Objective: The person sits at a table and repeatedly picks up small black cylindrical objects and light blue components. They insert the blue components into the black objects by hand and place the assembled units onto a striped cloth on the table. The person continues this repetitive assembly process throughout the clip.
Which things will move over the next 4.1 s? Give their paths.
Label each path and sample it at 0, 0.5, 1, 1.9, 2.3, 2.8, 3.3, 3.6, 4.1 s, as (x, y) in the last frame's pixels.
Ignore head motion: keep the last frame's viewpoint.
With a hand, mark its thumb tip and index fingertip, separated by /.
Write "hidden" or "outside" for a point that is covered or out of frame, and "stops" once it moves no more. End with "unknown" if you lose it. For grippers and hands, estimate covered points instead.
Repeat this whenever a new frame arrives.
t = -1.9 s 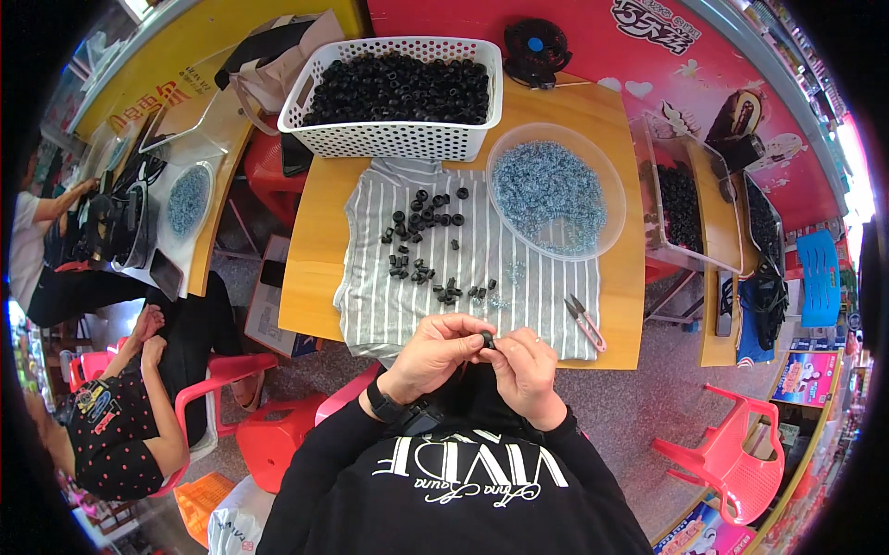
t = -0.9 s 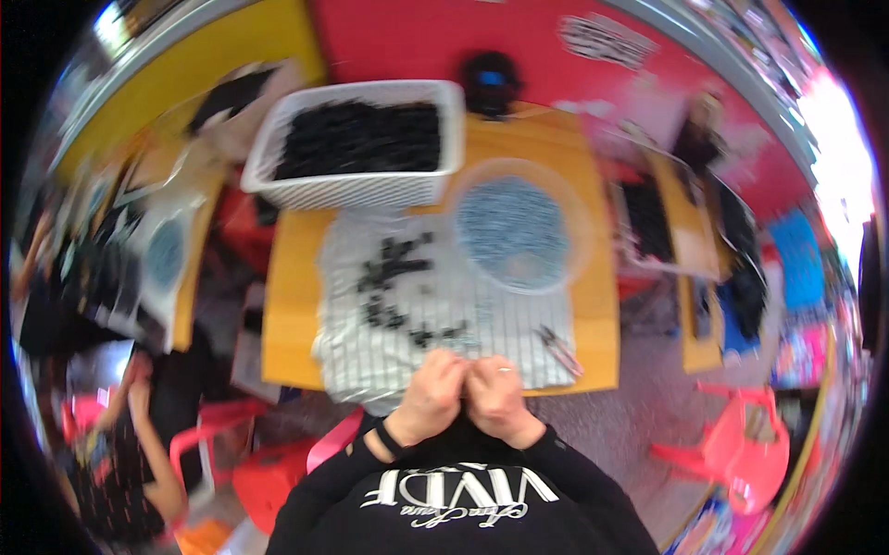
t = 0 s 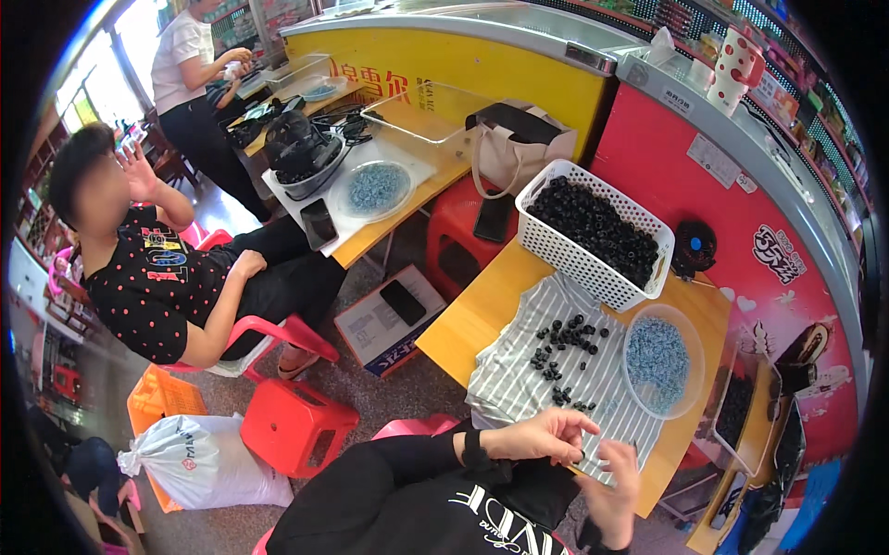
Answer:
left hand: (579, 455)/(599, 434) (571, 465)/(595, 450) (570, 461)/(593, 443) (542, 419)/(554, 410) (554, 422)/(567, 413) (548, 421)/(564, 413) (527, 391)/(541, 366) (514, 312)/(529, 293) (534, 394)/(549, 383)
right hand: (594, 474)/(609, 448) (570, 469)/(572, 455) (578, 477)/(582, 463) (714, 428)/(719, 422) (697, 431)/(705, 420) (608, 459)/(616, 448) (598, 465)/(600, 457) (602, 461)/(605, 455) (584, 462)/(586, 456)

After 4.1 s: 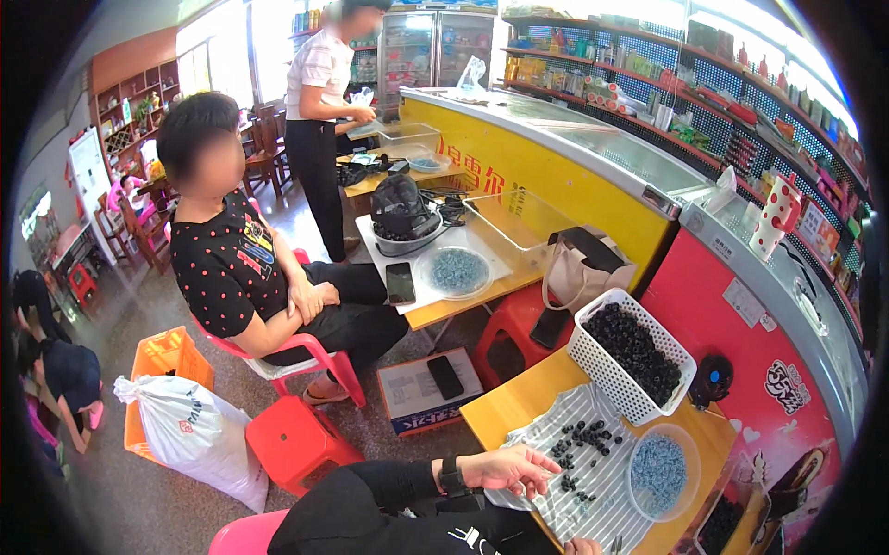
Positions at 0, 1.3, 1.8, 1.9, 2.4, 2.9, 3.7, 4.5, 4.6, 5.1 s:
black smartphone: (550, 326) (550, 326) (562, 323) (550, 316) (524, 331) (556, 321) (546, 332) stops
left hand: (548, 475)/(560, 471) (547, 276)/(546, 262) (553, 339)/(541, 324) (547, 335)/(537, 324) (532, 325)/(526, 332) (549, 342)/(542, 329) (536, 369)/(545, 358) (539, 464)/(550, 449) (541, 458)/(548, 442) (547, 458)/(554, 439)
right hand: (571, 547)/(574, 541) (589, 553)/(595, 547) (628, 528)/(634, 518) (624, 524)/(628, 514) (609, 542)/(614, 531) outside/(612, 550) outside/(593, 549) outside outside outside

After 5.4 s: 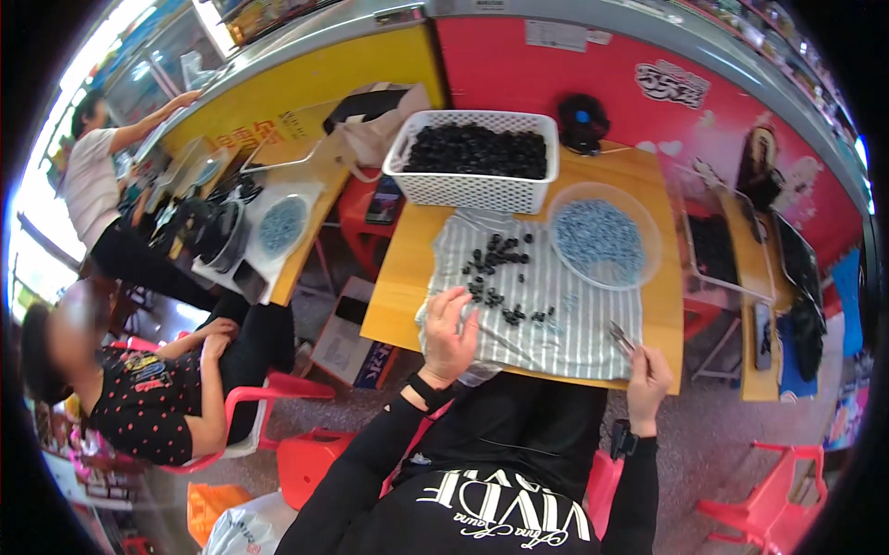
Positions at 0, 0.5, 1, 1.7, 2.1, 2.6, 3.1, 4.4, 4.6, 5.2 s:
black round plastic cap: hidden hidden hidden hidden hidden (475, 265) (528, 349) (528, 356) (526, 347) (522, 353)
small black cylindrical plug: (550, 311) (550, 311) (550, 311) (550, 311) (550, 311) (550, 311) (550, 311) (550, 311) (550, 311) (548, 329)
left hand: (475, 314)/(469, 296) (471, 307)/(469, 296) (477, 314)/(479, 309) (473, 310)/(474, 304) (468, 291)/(466, 277) (478, 270)/(475, 259) (526, 351)/(534, 339) (520, 358)/(530, 345) (517, 350)/(528, 337) (514, 352)/(524, 341)
right hand: (641, 352)/(638, 352) (638, 349)/(637, 351) (636, 347)/(635, 348) (634, 346)/(632, 345) (633, 350)/(632, 347) (595, 357)/(597, 353) (564, 344)/(565, 334) (549, 355)/(550, 341) (564, 320)/(564, 311) (552, 337)/(554, 332)

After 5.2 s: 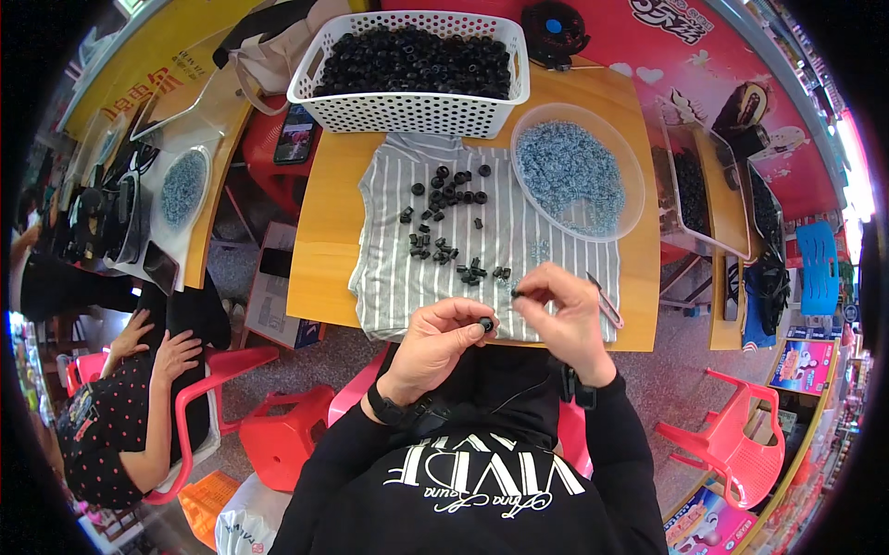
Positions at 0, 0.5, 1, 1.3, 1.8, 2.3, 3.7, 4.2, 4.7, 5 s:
black round plastic cap: (486, 323) (492, 321) (498, 323) (501, 332) (507, 362) (518, 407) hidden hidden hidden hidden
small black cylindrical plug: (517, 294) (521, 329) (509, 331) (509, 335) hidden hidden hidden hidden hidden hidden
left hand: (477, 325)/(486, 307) (482, 320)/(495, 307) (487, 322)/(499, 308) (489, 334)/(500, 317) (501, 368)/(520, 322) (515, 415)/(545, 366) outside outside (476, 529)/(518, 512) (430, 333)/(444, 317)
right hand: (521, 300)/(524, 295) (519, 334)/(524, 329) (508, 339)/(510, 329) (507, 342)/(511, 335) (504, 378)/(511, 354) (507, 424)/(509, 399) (534, 286)/(531, 266) (489, 271)/(482, 252) (485, 221)/(456, 193) (517, 275)/(496, 249)

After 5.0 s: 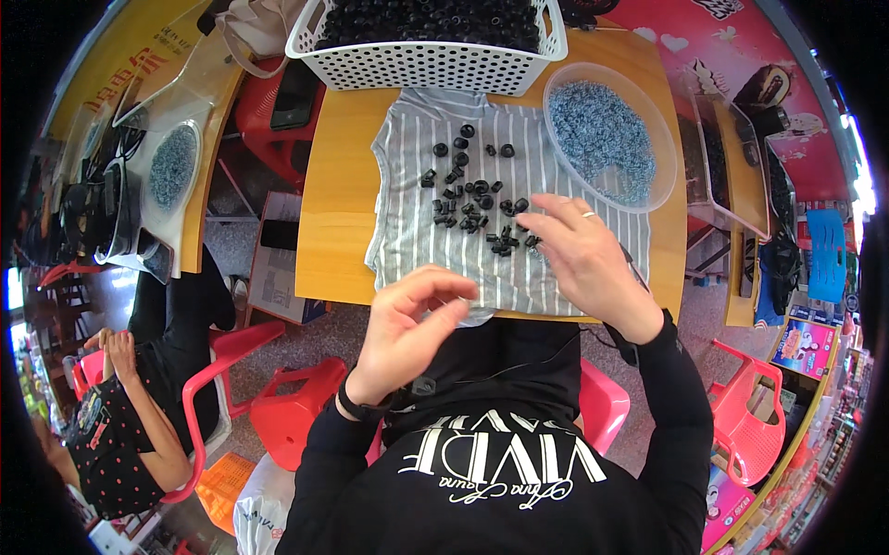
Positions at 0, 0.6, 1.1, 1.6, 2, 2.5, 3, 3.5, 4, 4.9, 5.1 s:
black round plastic cap: (521, 204) (526, 274) (528, 330) (513, 304) (517, 297) (523, 294) (524, 294) (536, 308) (498, 300) (504, 292) (522, 300)
left hand: (461, 311)/(476, 294) (476, 301)/(486, 284) (516, 327)/(527, 310) (504, 309)/(513, 290) (511, 300)/(520, 284) (513, 297)/(522, 279) (523, 292)/(531, 272) (527, 310)/(538, 297) (492, 308)/(504, 285) (494, 295)/(504, 277) (514, 306)/(524, 287)
right hand: (551, 245)/(529, 216) (529, 249)/(530, 232) (544, 331)/(554, 316) (557, 276)/(561, 270) (570, 273)/(573, 268) (543, 298)/(547, 295) (571, 270)/(573, 268) (547, 314)/(552, 312) (536, 283)/(540, 280) (534, 303)/(537, 295) (538, 315)/(539, 307)

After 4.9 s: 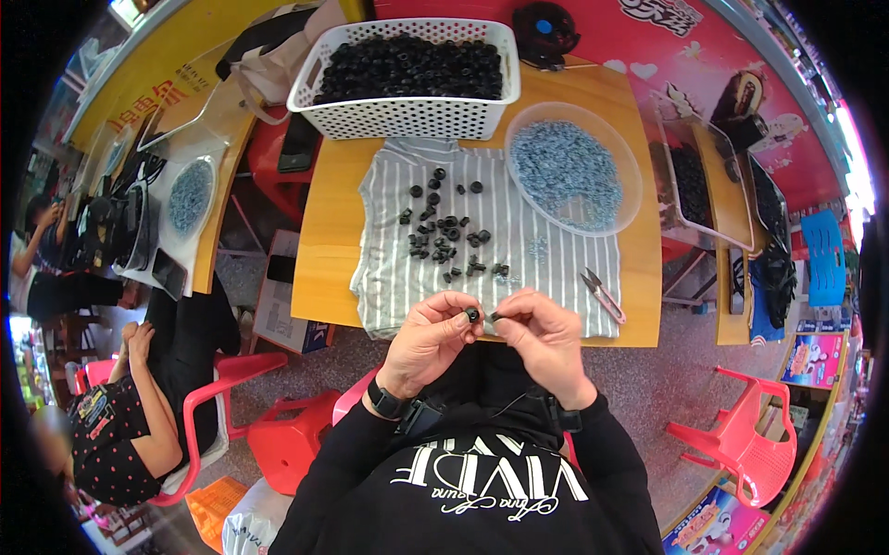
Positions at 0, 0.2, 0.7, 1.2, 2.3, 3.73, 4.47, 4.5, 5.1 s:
black round plastic cap: (472, 315) (489, 322) (497, 332) (501, 343) (537, 357) hidden hidden hidden hidden
small black cylindrical plug: (493, 318) (500, 328) (504, 336) hidden hidden hidden hidden hidden hidden
left hand: (461, 317)/(472, 301) (479, 326)/(490, 310) (486, 337)/(495, 320) (491, 347)/(503, 324) (527, 358)/(540, 314) (470, 330)/(478, 311) (446, 316)/(454, 305) stops
right hand: (499, 324)/(500, 315) (503, 335)/(503, 327) (506, 343)/(510, 337) (502, 356)/(505, 337) (527, 372)/(525, 342) (482, 282)/(481, 268) (469, 285)/(468, 275) (471, 287)/(470, 277) (496, 251)/(496, 240)

